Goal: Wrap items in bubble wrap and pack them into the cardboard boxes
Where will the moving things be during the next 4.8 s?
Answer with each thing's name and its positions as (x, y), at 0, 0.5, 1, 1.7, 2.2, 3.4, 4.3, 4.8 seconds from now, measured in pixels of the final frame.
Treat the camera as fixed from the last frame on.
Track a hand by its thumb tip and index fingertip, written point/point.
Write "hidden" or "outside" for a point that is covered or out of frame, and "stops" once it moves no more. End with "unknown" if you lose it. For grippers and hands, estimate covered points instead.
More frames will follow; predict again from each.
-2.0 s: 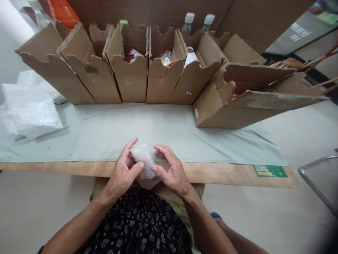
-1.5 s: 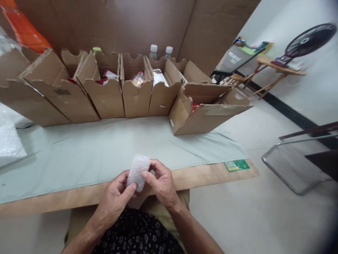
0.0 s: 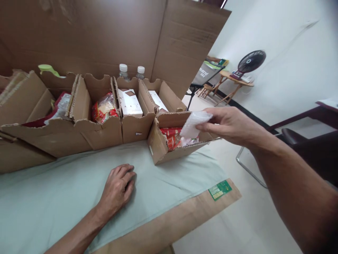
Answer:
small bubble wrap roll: (193, 124) (173, 135) (169, 140) hidden hidden hidden hidden hidden
cardboard box with red snack packets: (178, 139) (178, 139) (178, 139) (178, 139) (191, 152) (175, 144) (180, 144) (177, 145)
left hand: (129, 179)/(136, 175) (129, 179)/(136, 176) (129, 178)/(135, 176) (132, 180)/(136, 167) (169, 198)/(157, 165) unknown
right hand: (195, 126)/(195, 128) (177, 138)/(178, 136) (173, 144)/(170, 144) (226, 145)/(226, 137) (205, 166)/(206, 151) (196, 162)/(199, 146) (191, 162)/(196, 151) (193, 162)/(196, 152)

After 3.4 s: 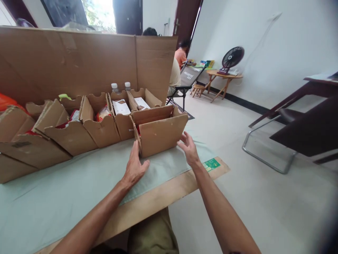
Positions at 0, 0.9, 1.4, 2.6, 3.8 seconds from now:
right hand: (177, 141)/(181, 131) (178, 145)/(182, 137) stops

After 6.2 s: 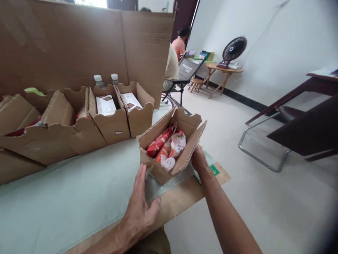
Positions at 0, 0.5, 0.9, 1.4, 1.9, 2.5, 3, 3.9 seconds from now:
cardboard box with red snack packets: (170, 146) (188, 165) (150, 136) (173, 130) (167, 116) (154, 100) stops
cardboard box with white carton: (136, 109) (136, 109) (136, 109) (136, 109) (136, 109) (136, 109) (126, 114) (127, 146)
left hand: (152, 196)/(142, 167) (157, 191)/(150, 159) (147, 177)/(136, 145) (174, 194)/(179, 163) (138, 179)/(145, 167) (138, 178)/(145, 166) (131, 163)/(126, 148) (99, 170)/(99, 151)
right hand: (192, 139)/(185, 135) (213, 173)/(209, 162) (201, 141)/(193, 134) (203, 138)/(189, 132) (173, 136)/(173, 129) (168, 121)/(170, 120) (147, 123)/(144, 123) (155, 161)/(156, 150)

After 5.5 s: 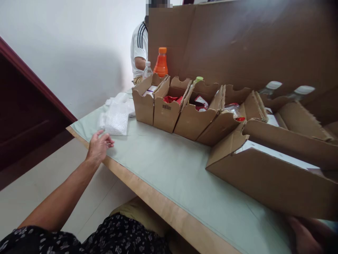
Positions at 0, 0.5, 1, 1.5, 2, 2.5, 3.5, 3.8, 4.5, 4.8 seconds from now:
bubble wrap sheet: (116, 118) (116, 122) (190, 192) (187, 198) (208, 212) (185, 226) (186, 212) (189, 212) (196, 200) (193, 197)
left hand: (110, 134)/(106, 131) (114, 132)/(109, 133) (166, 225)/(183, 225) (164, 195)/(164, 177) (176, 190)/(174, 182) (171, 176)/(171, 169) (179, 203)/(188, 190) (180, 205)/(188, 190) (173, 187)/(169, 190) (171, 179)/(167, 176)

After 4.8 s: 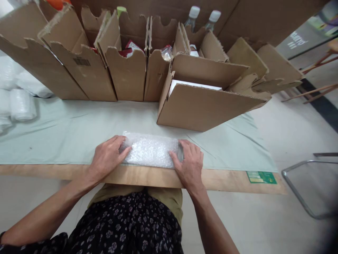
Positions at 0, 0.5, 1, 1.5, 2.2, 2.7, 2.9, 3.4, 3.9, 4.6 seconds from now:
bubble wrap sheet: (150, 150) (149, 156) (140, 147) (140, 143) (145, 143) (145, 149) (146, 147) (143, 156) (158, 189) (168, 177)
left hand: (127, 146)/(124, 145) (123, 143)/(122, 140) (131, 157)/(139, 147) (129, 163)/(135, 158) (131, 154)/(133, 148) (132, 153)/(137, 148) (135, 148)/(139, 144) (146, 162)/(147, 148) (160, 185)/(167, 174) (162, 193)/(165, 163)
right hand: (172, 150)/(176, 141) (170, 159)/(170, 150) (154, 169)/(148, 161) (157, 173)/(158, 151) (150, 168)/(143, 159) (156, 158)/(153, 149) (149, 162)/(144, 152) (151, 161)/(144, 154) (170, 172)/(162, 162) (175, 174)/(171, 169)

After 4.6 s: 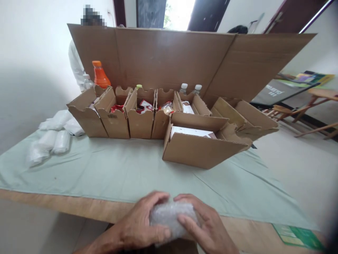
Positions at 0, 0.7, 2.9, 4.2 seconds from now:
cardboard box with white carton: (201, 143) (201, 143) (201, 143) (209, 168)
bubble wrap sheet: (172, 219) (263, 120) hidden hidden
left hand: (167, 240)/(169, 203) (162, 172)/(164, 166) (160, 175)/(164, 175) (166, 191)/(161, 164)
right hand: (178, 215)/(174, 209) (273, 125)/(272, 122) (224, 137)/(230, 146) (220, 198)/(224, 185)

